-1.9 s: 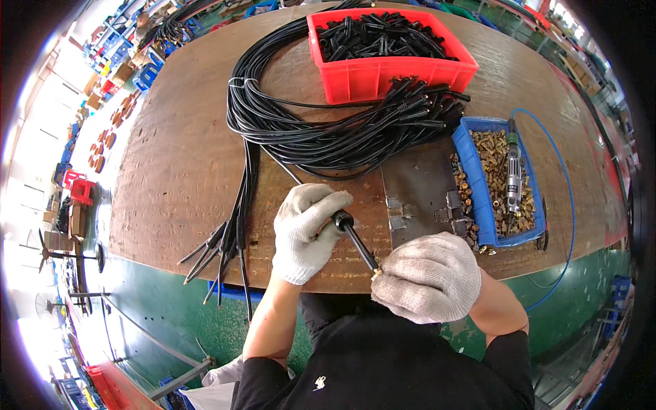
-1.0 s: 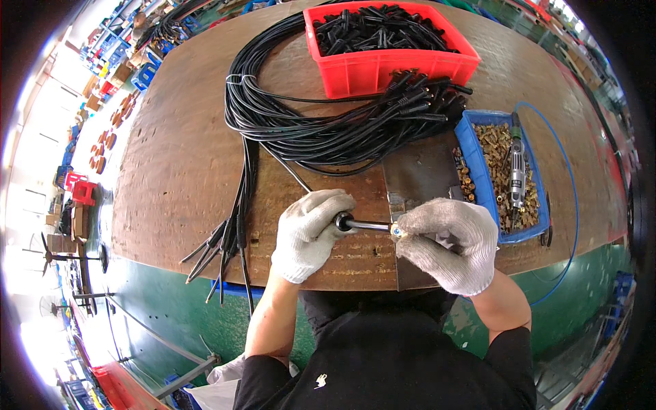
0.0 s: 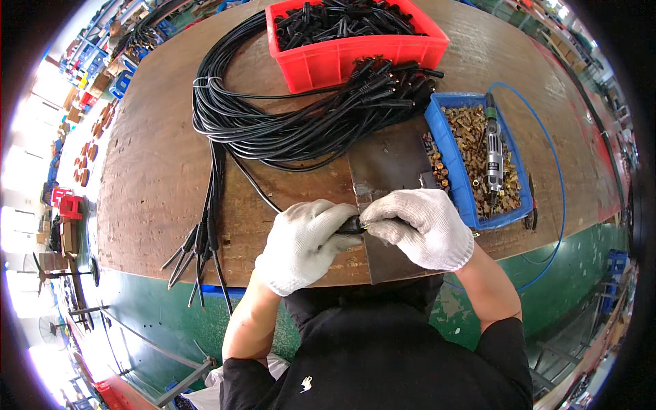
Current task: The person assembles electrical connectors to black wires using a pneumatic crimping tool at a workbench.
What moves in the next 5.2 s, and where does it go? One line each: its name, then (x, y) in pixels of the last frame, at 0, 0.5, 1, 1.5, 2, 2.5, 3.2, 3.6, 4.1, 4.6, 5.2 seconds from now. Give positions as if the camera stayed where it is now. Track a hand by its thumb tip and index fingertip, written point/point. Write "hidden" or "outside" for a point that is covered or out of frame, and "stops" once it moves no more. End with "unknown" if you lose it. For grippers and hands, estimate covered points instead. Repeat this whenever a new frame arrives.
black cable with sleeved brass connector: (351, 224) (357, 186) (338, 157) (347, 150) (343, 178) (332, 215) hidden hidden hidden hidden hidden
bunch of black cables with stripped ends: (202, 241) (202, 241) (202, 241) (202, 241) (202, 241) (202, 241) (202, 241) (202, 241) (201, 239) (199, 234) (211, 227)
left hand: (352, 245)/(350, 212) (344, 206)/(351, 138) (292, 117)/(341, 138) (360, 131)/(367, 142) (312, 149)/(339, 162) (290, 175)/(329, 178) (290, 232)/(293, 221) (221, 264)/(208, 264) (212, 273)/(202, 273) (209, 271)/(197, 262) (220, 267)/(182, 233)
right hand: (373, 228)/(369, 217) (353, 193)/(350, 188) (358, 145)/(347, 155) (352, 129)/(343, 137) (377, 135)/(356, 131) (325, 229)/(323, 199) (363, 152)/(358, 131) (363, 148)/(354, 136) (358, 153)/(348, 145) (349, 159)/(339, 154) (347, 163)/(338, 158)

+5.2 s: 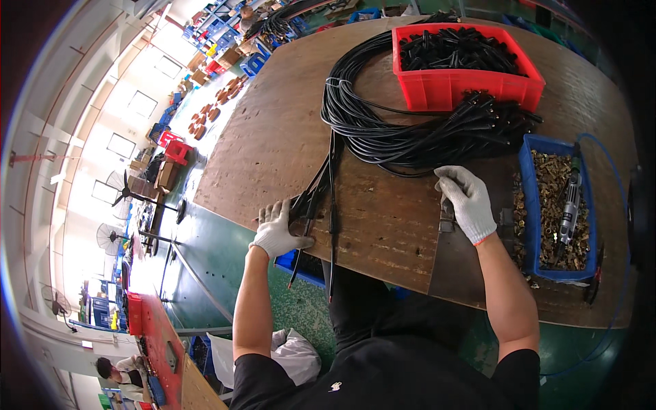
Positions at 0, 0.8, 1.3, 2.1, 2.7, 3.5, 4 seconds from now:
bunch of black cables with stripped ends: (310, 203) (353, 221) (368, 218) (378, 244) stops
black cable with stripped copper end: (332, 272) (332, 272) (408, 254) (412, 197) (432, 208) (439, 207) (439, 210)
left hand: (305, 239)/(282, 199) (355, 238)/(342, 252) (381, 250)/(364, 257) (394, 207)/(397, 200) (426, 215)/(429, 208) (426, 204)/(429, 199) (427, 204)/(431, 197)
right hand: (441, 180)/(434, 173) (430, 189)/(424, 183) (400, 244)/(402, 222) (437, 222)/(439, 212) (492, 206)/(497, 204) (538, 162)/(537, 152) (540, 161)/(538, 154)

